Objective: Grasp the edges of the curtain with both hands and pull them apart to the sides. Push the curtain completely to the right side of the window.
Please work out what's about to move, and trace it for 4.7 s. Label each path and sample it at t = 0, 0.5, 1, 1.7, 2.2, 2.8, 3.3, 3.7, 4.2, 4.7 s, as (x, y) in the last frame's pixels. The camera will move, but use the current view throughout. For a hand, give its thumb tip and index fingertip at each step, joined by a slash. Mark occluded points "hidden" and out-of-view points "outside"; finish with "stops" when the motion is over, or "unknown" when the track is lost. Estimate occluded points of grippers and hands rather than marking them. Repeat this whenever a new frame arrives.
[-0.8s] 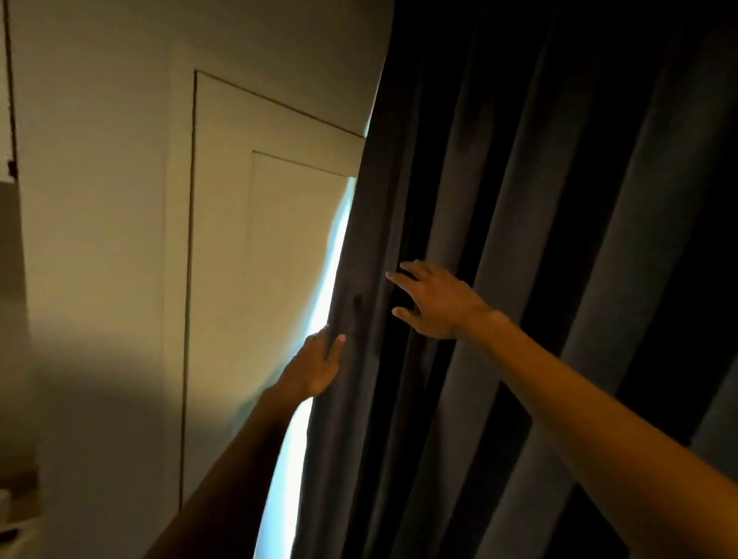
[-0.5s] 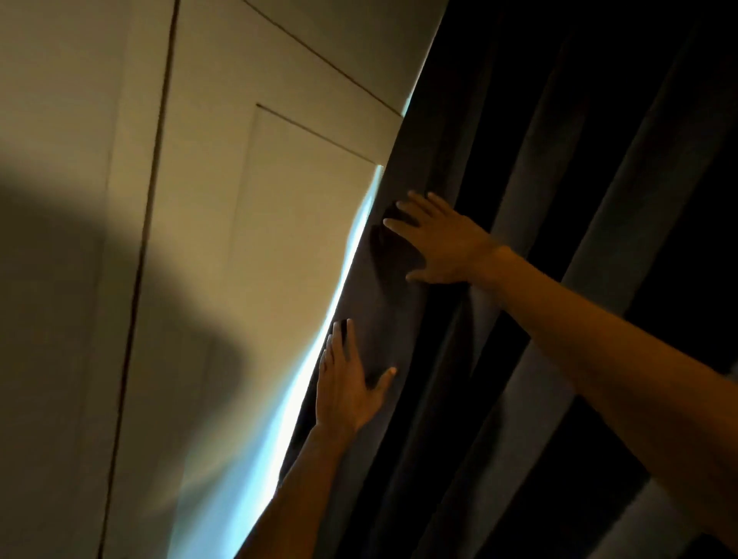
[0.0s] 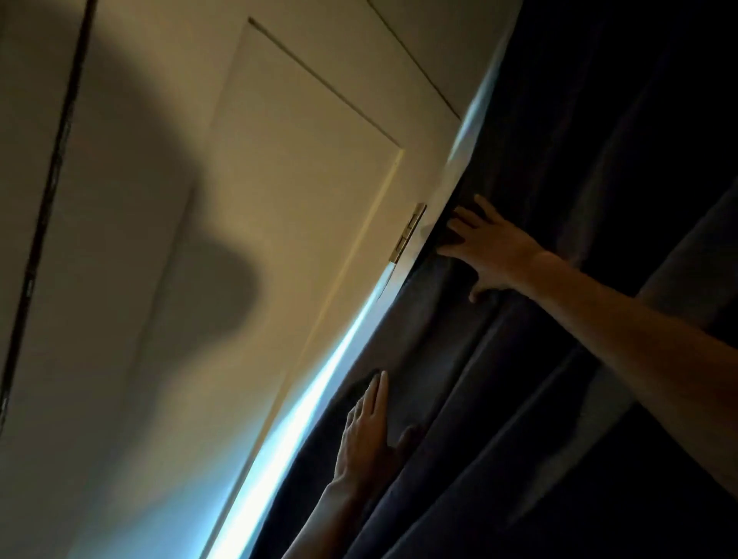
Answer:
dark gray curtain: (553, 346) (575, 349) (636, 361) (655, 362) (681, 372) (690, 404) outside outside outside outside
left hand: (420, 426)/(382, 370) (409, 392)/(378, 356) (441, 407)/(429, 373) (439, 408)/(420, 373) (434, 398)/(436, 440) (442, 414)/(439, 446) (498, 479)/(491, 524) outside outside outside
right hand: (470, 301)/(435, 243) (469, 263)/(454, 248) (514, 291)/(509, 274) (468, 292)/(479, 256) (482, 298)/(517, 262) (483, 295)/(521, 258) (583, 349)/(648, 314) outside outside outside

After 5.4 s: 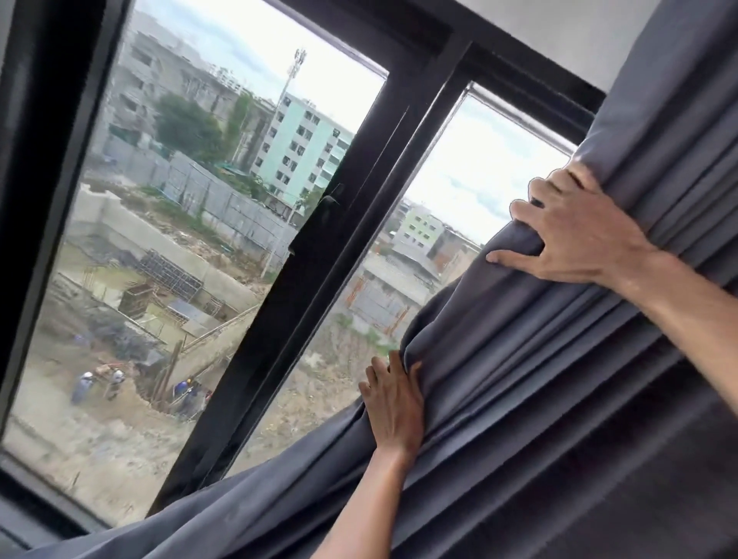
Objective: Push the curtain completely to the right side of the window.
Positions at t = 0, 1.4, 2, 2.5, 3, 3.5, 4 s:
dark gray curtain: (582, 375) outside outside outside outside outside outside
left hand: (415, 359)/(400, 360) outside outside outside outside outside (717, 552)/(688, 488)
right hand: (489, 255)/(528, 217) outside outside outside outside outside outside

